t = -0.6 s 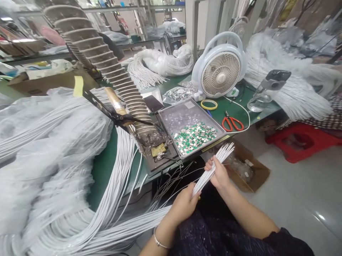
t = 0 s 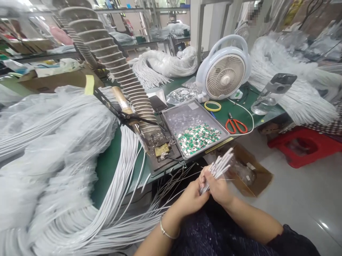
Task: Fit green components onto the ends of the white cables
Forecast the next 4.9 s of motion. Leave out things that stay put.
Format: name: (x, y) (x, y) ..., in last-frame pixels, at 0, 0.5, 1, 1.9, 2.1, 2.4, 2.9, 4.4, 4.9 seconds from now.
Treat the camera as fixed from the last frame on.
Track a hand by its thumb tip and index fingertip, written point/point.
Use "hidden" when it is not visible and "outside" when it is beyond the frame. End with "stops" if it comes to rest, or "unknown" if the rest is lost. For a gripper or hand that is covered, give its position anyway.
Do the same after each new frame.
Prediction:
bunch of white cables: (206, 186) (194, 185) (188, 182) (187, 182) (187, 183) (184, 184) (187, 187) (182, 191) (187, 198)
left hand: (209, 193)/(210, 190) (201, 186)/(206, 180) (197, 190)/(197, 190) (193, 187)/(197, 180) (193, 187)/(197, 183) (190, 188)/(193, 184) (191, 191)/(194, 183) (183, 187)/(186, 191) unknown
right hand: (207, 168)/(206, 177) (189, 178)/(185, 182) (195, 161)/(191, 157) (192, 166)/(192, 165) (193, 166)/(192, 168) (193, 166)/(194, 168) (197, 165)/(199, 172) (205, 165)/(201, 175) (216, 164)/(211, 177)

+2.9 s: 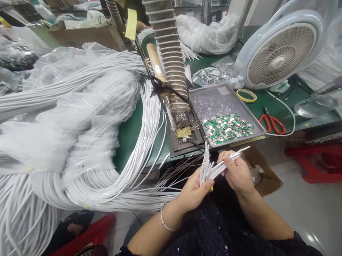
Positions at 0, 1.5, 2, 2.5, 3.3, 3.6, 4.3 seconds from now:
bunch of white cables: (207, 175) (204, 178) (209, 187) (205, 177) (187, 180) (177, 176) (179, 170)
thin solder wire: hidden (254, 174) (264, 178) (243, 192) (209, 172) (205, 188) (211, 199)
left hand: (213, 180)/(214, 173) (205, 174)/(204, 178) unknown
right hand: (224, 156)/(223, 163) (235, 158)/(225, 167) (248, 160)/(236, 172) (219, 181)/(221, 190) (220, 169)/(216, 174) (204, 190)/(201, 190) (195, 190)/(192, 190)

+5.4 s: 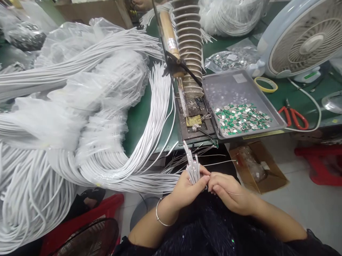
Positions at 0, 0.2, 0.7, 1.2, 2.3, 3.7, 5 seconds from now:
bunch of white cables: (193, 174) (193, 186) (172, 194) (167, 185) (188, 159) (186, 165) (186, 162)
thin solder wire: (230, 193) (232, 203) (216, 204) (214, 172) (211, 174) hidden hidden
left hand: (209, 176)/(208, 177) (208, 186)/(207, 190) (186, 193)/(187, 200) (181, 180)/(181, 189) (192, 167)/(195, 157) (181, 155)/(188, 151) (190, 173)/(193, 161)
right hand: (215, 186)/(212, 195) (218, 200)/(208, 204) (237, 223)/(216, 214) (227, 190)/(216, 186) (192, 181)/(200, 187) (194, 188)/(201, 190) (193, 185)/(200, 189)

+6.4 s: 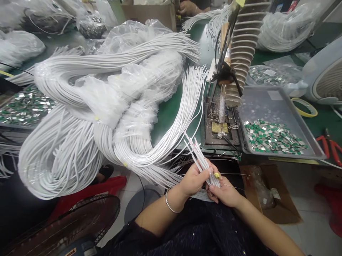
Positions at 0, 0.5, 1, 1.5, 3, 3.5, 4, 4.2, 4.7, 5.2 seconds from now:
bunch of white cables: (204, 165) (199, 160) (206, 163) (212, 167) stops
thin solder wire: hidden hidden (228, 188) (243, 178) (258, 175) (251, 212) (254, 228) (256, 215) (251, 206) (250, 210)
left hand: (213, 170)/(212, 171) (207, 159)/(205, 164) (215, 165)/(214, 169) (220, 176)/(221, 181) (221, 176)/(220, 180) (219, 175)/(222, 171) (219, 174)/(219, 180) (221, 177)/(224, 176) (218, 178)/(224, 178) (223, 178)/(226, 172)
right hand: (208, 186)/(210, 193) (206, 183)/(204, 180) (216, 178)/(215, 177) (223, 169)/(222, 170) (233, 161)/(231, 158) (217, 177)/(208, 177) (236, 174)/(229, 167) (226, 179)/(212, 176) (221, 173)/(212, 173) (222, 175)/(214, 179)

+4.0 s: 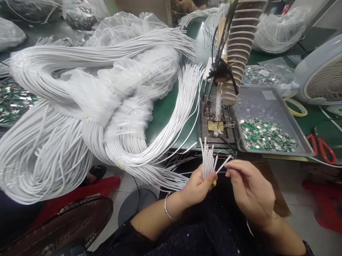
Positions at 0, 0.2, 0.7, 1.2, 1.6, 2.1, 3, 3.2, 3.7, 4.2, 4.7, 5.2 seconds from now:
bunch of white cables: (208, 166) (208, 165) (207, 165) (210, 165) (209, 170) (205, 165) (209, 172) (201, 165) (199, 164) (195, 158) (204, 159) (203, 160)
thin solder wire: (248, 225) (251, 213) (246, 204) (245, 207) (252, 227) (247, 182) (244, 184) (225, 167) (226, 177) (249, 172) (239, 177) (246, 169)
left hand: (215, 173)/(214, 179) (216, 176)/(219, 174) (213, 177)/(219, 176) (218, 177)/(222, 170) (220, 180)/(216, 177) (214, 173)/(209, 185) (223, 179)/(219, 184) (218, 169)/(218, 172) (218, 167)/(218, 167) (211, 160)/(212, 162) (215, 166)/(216, 167) (214, 165)/(216, 169)
right hand: (231, 172)/(225, 166) (221, 178)/(208, 174) (216, 172)/(207, 172) (217, 173)/(210, 178) (229, 171)/(224, 169) (231, 173)/(223, 159) (223, 176)/(217, 167) (237, 180)/(225, 175) (235, 177)/(222, 176) (279, 176)/(266, 174) (237, 176)/(224, 172) (238, 167)/(230, 166)

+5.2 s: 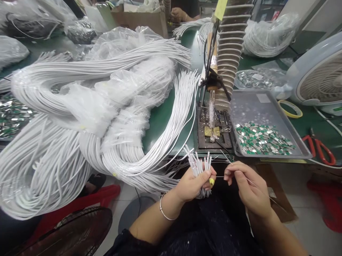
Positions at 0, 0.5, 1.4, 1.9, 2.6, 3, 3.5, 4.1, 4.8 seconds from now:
bunch of white cables: (200, 167) (205, 175) (198, 170) (190, 156) (186, 152) (190, 149) (194, 146) stops
thin solder wire: (243, 175) (237, 172) (240, 150) (268, 151) (268, 149) (261, 156) (238, 156) (234, 155) (227, 147)
small green circuit board connector: hidden hidden hidden hidden hidden (238, 142) (216, 143) (213, 143) (213, 143)
left hand: (211, 172)/(214, 175) (215, 177)/(218, 188) (211, 172)/(211, 177) (204, 155)/(201, 160) (200, 147)/(197, 151) (206, 149)/(203, 153) (209, 144)/(209, 147) (209, 145)/(210, 146) (209, 144)/(209, 143)
right hand: (235, 173)/(227, 173) (220, 165)/(218, 167) (241, 164)/(234, 156) (247, 137)/(243, 138) (247, 135)/(242, 133) (241, 145)/(240, 144) (221, 146)/(219, 145) (217, 146)/(215, 145) (228, 151)/(229, 136)

